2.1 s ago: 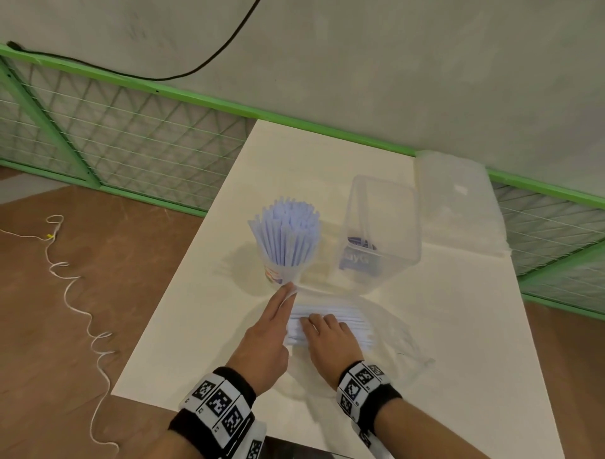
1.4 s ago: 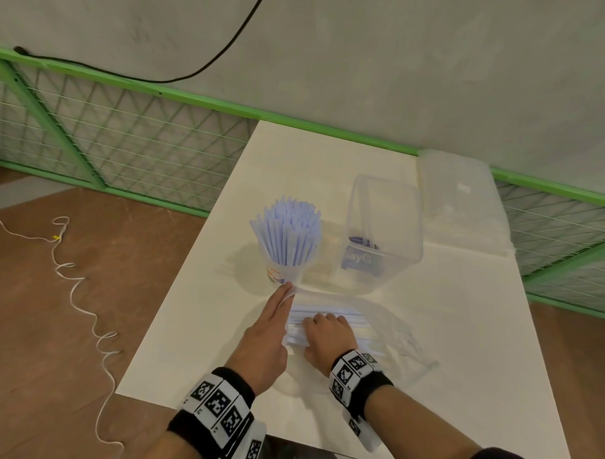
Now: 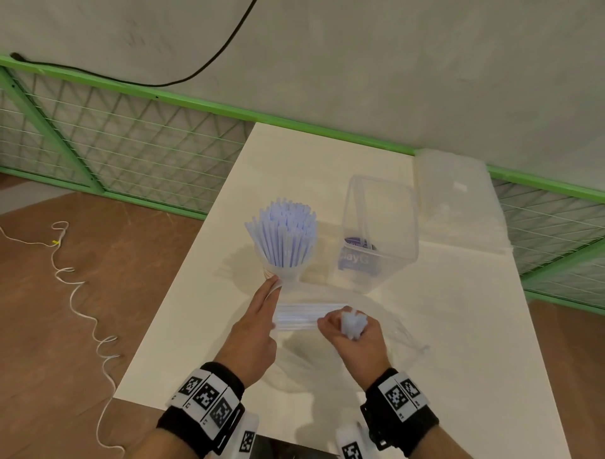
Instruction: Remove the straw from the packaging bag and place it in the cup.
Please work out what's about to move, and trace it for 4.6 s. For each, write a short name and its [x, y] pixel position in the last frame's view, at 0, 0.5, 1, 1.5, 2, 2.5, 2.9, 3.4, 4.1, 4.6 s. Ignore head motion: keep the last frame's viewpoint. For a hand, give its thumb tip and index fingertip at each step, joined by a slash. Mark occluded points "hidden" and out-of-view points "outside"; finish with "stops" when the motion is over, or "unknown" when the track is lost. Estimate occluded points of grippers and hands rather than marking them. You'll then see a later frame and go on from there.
bundle of light blue straws: [352, 328] [354, 332] [338, 228] [296, 211] [280, 239] [286, 244] hidden hidden hidden hidden
clear plastic straw bag: [340, 341] [342, 340] [334, 343] [336, 343] [332, 346] stops
right hand: [321, 323]/[334, 338] [333, 332]/[344, 340] [323, 214]/[330, 220] [277, 213]/[283, 208] [286, 233]/[279, 203] [324, 241]/[292, 207] [313, 238]/[287, 205] [303, 246]/[285, 216] [265, 268]/[265, 237] [267, 236]/[253, 217]

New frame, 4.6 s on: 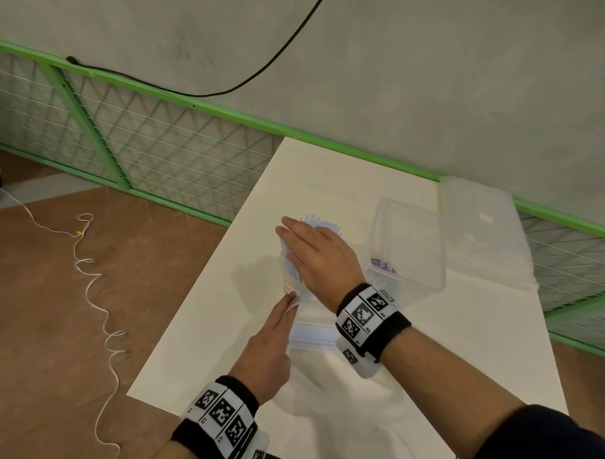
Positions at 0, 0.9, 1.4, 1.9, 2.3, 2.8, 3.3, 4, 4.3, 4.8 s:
bundle of light blue straws: [326, 336] [326, 336] [343, 343] [333, 355] [364, 357] [371, 364] [428, 334] [398, 353] [403, 338] [374, 252]
clear plastic straw bag: [348, 369] [339, 372] [362, 370] [357, 372] [357, 363] [361, 367] [362, 381] [337, 375] [327, 375] [327, 375]
left hand: [277, 353]/[300, 300] [282, 355]/[305, 304] [292, 368]/[317, 309] [281, 365]/[310, 307] [287, 358]/[310, 302] [287, 357]/[312, 304] [295, 384]/[325, 342] [286, 398]/[293, 386] [323, 379]/[323, 360] [327, 260]/[335, 224]
right hand: [295, 251]/[282, 231] [301, 292]/[286, 288] [317, 351]/[312, 332] [318, 358]/[324, 350] [335, 348]/[353, 368] [351, 365]/[364, 381] [391, 330]/[396, 335] [373, 353]/[383, 354] [380, 338]/[389, 346] [345, 250]/[351, 255]

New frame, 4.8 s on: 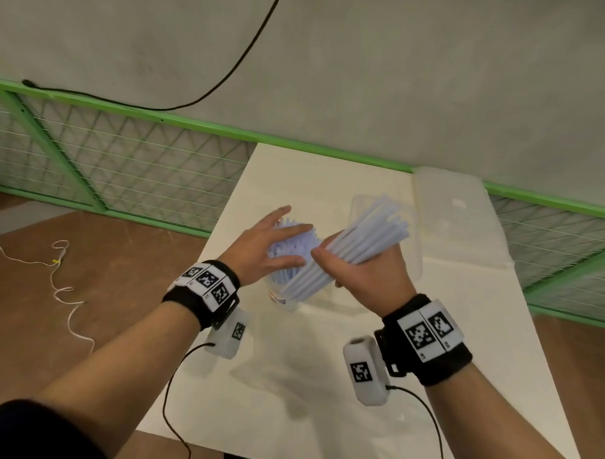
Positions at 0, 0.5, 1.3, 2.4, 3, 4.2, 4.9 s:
bundle of light blue straws: [348, 248] [306, 246] [294, 257] [291, 259] [292, 261] hidden hidden
left hand: [305, 261]/[311, 225] [294, 239]/[305, 236] [285, 245]/[299, 222] [277, 258]/[285, 233] [284, 250]/[291, 242] [289, 260]/[302, 236] [285, 273]/[295, 238]
right hand: [319, 249]/[326, 254] [281, 259]/[291, 242] [311, 260]/[305, 232] [304, 249]/[305, 237] [302, 254]/[301, 241] [306, 252]/[302, 241] [314, 276]/[311, 262]

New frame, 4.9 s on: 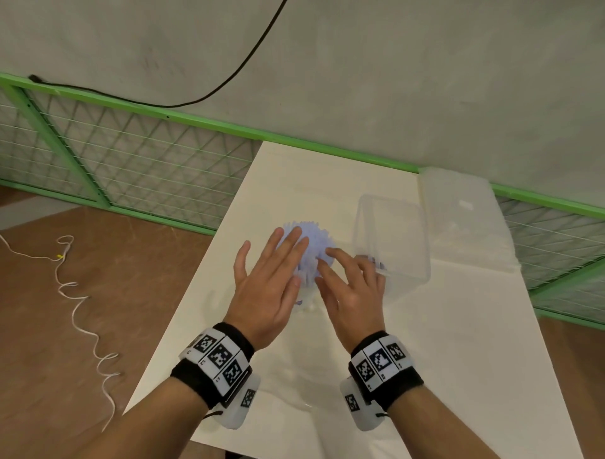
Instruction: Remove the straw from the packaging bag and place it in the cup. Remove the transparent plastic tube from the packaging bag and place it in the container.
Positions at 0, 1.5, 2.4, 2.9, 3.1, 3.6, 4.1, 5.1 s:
clear plastic straw bag: [318, 381] [318, 381] [318, 381] [352, 380] [360, 380] [376, 379] stops

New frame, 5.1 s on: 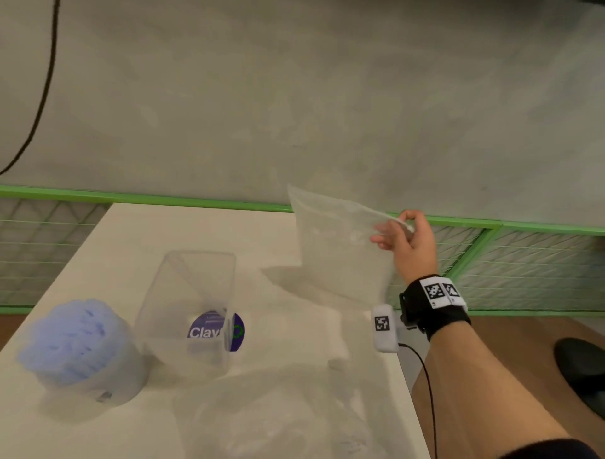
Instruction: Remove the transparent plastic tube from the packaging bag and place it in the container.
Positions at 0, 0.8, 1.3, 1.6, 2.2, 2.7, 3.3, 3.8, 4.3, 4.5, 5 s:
bag of transparent plastic tubes: hidden hidden hidden [111, 420] [147, 414] [134, 415] [160, 410] [170, 436] [176, 436] [182, 428] [165, 434]

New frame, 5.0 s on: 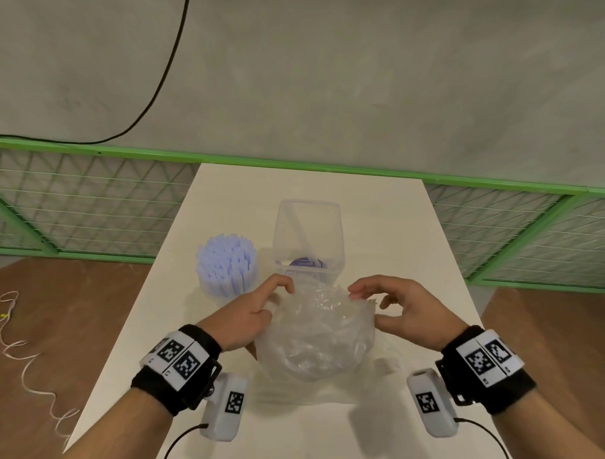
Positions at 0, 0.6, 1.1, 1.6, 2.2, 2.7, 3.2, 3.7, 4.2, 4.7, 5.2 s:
bag of transparent plastic tubes: [317, 333] [315, 328] [314, 321] [315, 324] [316, 314] [314, 312] [313, 314] [312, 323] [314, 320] [309, 316] [302, 322]
left hand: [264, 312]/[296, 293] [283, 347]/[270, 335] [272, 331]/[283, 325] [292, 358]/[283, 351] [272, 334]/[297, 337] [289, 349]/[295, 354] [295, 354]/[281, 303] [259, 317]/[269, 308] [294, 375]/[286, 301] [302, 364]/[283, 311] [297, 371]/[280, 321]
right hand: [369, 318]/[351, 293] [359, 310]/[369, 306] [355, 350]/[356, 317] [356, 339]/[364, 336] [362, 335]/[358, 340] [336, 357]/[333, 353] [335, 361]/[361, 318] [330, 372]/[339, 286] [336, 378]/[333, 290] [311, 369]/[326, 315] [340, 359]/[339, 284]

